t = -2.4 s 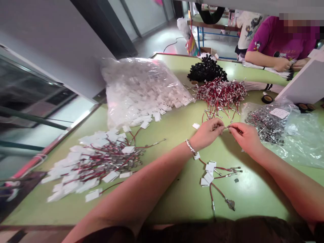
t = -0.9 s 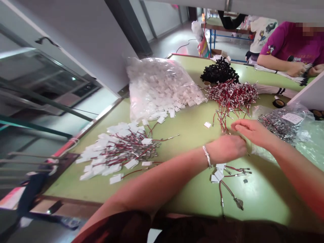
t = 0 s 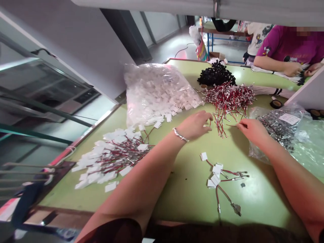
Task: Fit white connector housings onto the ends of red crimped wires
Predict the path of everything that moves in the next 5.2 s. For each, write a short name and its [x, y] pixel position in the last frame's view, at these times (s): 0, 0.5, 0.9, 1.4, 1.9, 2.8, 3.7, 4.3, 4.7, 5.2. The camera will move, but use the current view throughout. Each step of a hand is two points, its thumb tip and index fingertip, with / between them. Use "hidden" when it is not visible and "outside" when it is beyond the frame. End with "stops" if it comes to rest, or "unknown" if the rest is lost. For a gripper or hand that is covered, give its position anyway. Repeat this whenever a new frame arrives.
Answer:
red crimped wire: [233, 125] [233, 124] [229, 128] [228, 130] [228, 130] [230, 142] [233, 155] stops
white connector housing: [206, 124] [210, 125] [221, 126] [220, 127] [220, 128] [220, 142] [222, 159] stops
red crimped wire: hidden hidden hidden hidden hidden hidden [225, 127] [221, 127] [219, 130] [224, 126]
white connector housing: hidden hidden hidden hidden hidden hidden hidden [196, 126] [201, 122] [211, 125]
left hand: [210, 129]/[212, 122] [210, 126]/[207, 126] [223, 128]/[223, 125] [219, 127]/[221, 125] [221, 128]/[222, 127] [212, 116]/[210, 116] [175, 117]/[176, 115] [199, 123]/[197, 125] [203, 125]/[204, 123] [216, 127]/[218, 124]
right hand: [236, 126]/[239, 132] [233, 127]/[233, 130] [230, 130]/[231, 132] [230, 131]/[229, 134] [229, 131]/[229, 134] [225, 144]/[230, 150] [232, 129]/[226, 128] [223, 129]/[224, 130] [221, 132]/[222, 132] [224, 127]/[225, 130]

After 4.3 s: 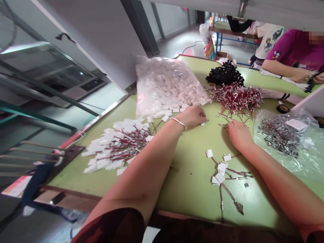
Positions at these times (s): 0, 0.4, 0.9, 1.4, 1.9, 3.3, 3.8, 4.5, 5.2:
red crimped wire: [226, 126] [225, 129] [231, 125] [233, 122] [236, 127] [237, 120] [241, 119] [237, 125] [230, 132]
white connector housing: [203, 124] [208, 119] [218, 123] [216, 116] [225, 124] [226, 123] [229, 125] [227, 124] hidden
left hand: [206, 120]/[203, 123] [210, 123]/[211, 121] [222, 126]/[224, 123] [219, 119]/[219, 114] [225, 125]/[228, 121] [225, 123]/[228, 120] [230, 126]/[233, 123] [228, 123]/[229, 121] [229, 138]/[234, 135]
right hand: [229, 129]/[229, 130] [226, 131]/[227, 132] [230, 126]/[230, 129] [235, 123]/[234, 128] [234, 128]/[232, 131] [238, 122]/[237, 127] [245, 117]/[247, 117] [237, 126]/[235, 126] [232, 138]/[228, 139]

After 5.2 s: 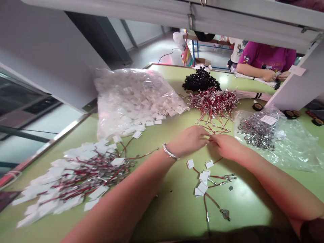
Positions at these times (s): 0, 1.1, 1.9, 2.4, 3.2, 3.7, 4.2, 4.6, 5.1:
red crimped wire: [209, 138] [217, 136] [218, 138] [221, 145] [211, 164] stops
red crimped wire: hidden hidden hidden hidden [219, 134] [216, 134] [216, 137] [217, 138] [220, 144]
left hand: [209, 144]/[214, 140] [216, 139]/[217, 142] [217, 139]/[217, 146] [219, 146]/[217, 152] [218, 142]/[218, 146] [214, 134]/[214, 137] [217, 138]/[218, 140] [218, 138]/[218, 141] [217, 144]/[217, 147]
right hand: [213, 143]/[210, 145] [221, 137]/[219, 138] [221, 139]/[218, 141] [222, 146]/[222, 151] [246, 137]/[243, 137] [237, 129]/[233, 130] [221, 140]/[219, 140] [221, 141]/[220, 144] [222, 144]/[224, 150]

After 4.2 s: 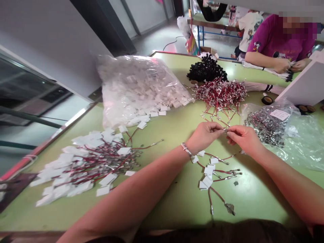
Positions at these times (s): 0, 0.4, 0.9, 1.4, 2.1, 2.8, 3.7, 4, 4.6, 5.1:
red crimped wire: [223, 130] [224, 132] [226, 138] [225, 132] [226, 125] [230, 128] [220, 144] [223, 134] [220, 140] [223, 143]
white connector housing: hidden hidden hidden hidden hidden hidden [189, 129] [209, 135] [213, 138] [217, 142]
left hand: [224, 132]/[224, 134] [225, 132]/[225, 135] [223, 138]/[223, 141] [197, 116]/[196, 120] [172, 85]/[164, 85] [190, 129]/[183, 130] [189, 131]/[191, 130] [207, 135]/[208, 133] [213, 139]/[213, 135] [218, 144]/[218, 141]
right hand: [228, 134]/[225, 134] [228, 135]/[226, 138] [228, 138]/[231, 145] [230, 136]/[226, 137] [232, 133]/[228, 133] [238, 131]/[232, 135] [223, 143]/[223, 146] [225, 137]/[225, 139] [222, 143]/[224, 148] [221, 145]/[226, 150]

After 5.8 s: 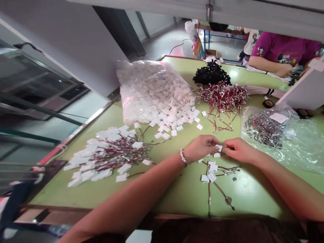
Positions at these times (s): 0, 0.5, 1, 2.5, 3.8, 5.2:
red crimped wire: [224, 149] [229, 176] stops
white connector housing: [219, 148] [216, 168] stops
red crimped wire: hidden [222, 129] [221, 132] [222, 136] [227, 133] [225, 136]
left hand: [220, 150]/[219, 149] [204, 128]/[207, 126] [216, 136]/[219, 134] [222, 139]/[222, 143] [217, 142]/[222, 134] [213, 131]/[213, 131]
right hand: [225, 152]/[227, 158] [246, 127]/[247, 129] [245, 127]/[246, 129] [227, 137]/[225, 137] [232, 134]/[230, 137] [226, 138]/[223, 139]

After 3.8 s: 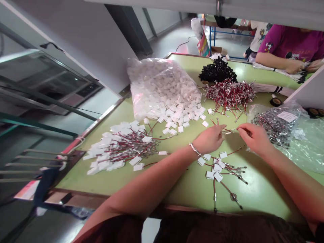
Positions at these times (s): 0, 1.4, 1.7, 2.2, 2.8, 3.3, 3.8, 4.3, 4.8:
red crimped wire: [233, 131] [230, 133] [231, 133] [231, 133] [229, 140] [230, 163] stops
white connector housing: hidden [219, 131] [220, 133] [220, 133] [220, 139] [216, 157] stops
left hand: [223, 139]/[227, 132] [219, 128]/[218, 128] [220, 129]/[220, 131] [221, 130]/[222, 131] [217, 126]/[216, 127] [227, 131]/[226, 130] [220, 126]/[221, 129] [226, 131]/[227, 135] [226, 133]/[228, 138]
right hand: [238, 132]/[236, 135] [232, 136]/[229, 137] [233, 135]/[230, 136] [235, 135]/[232, 137] [225, 142]/[225, 145] [232, 142]/[236, 150] [254, 130]/[255, 131] [235, 133]/[234, 134] [236, 134]/[232, 134]

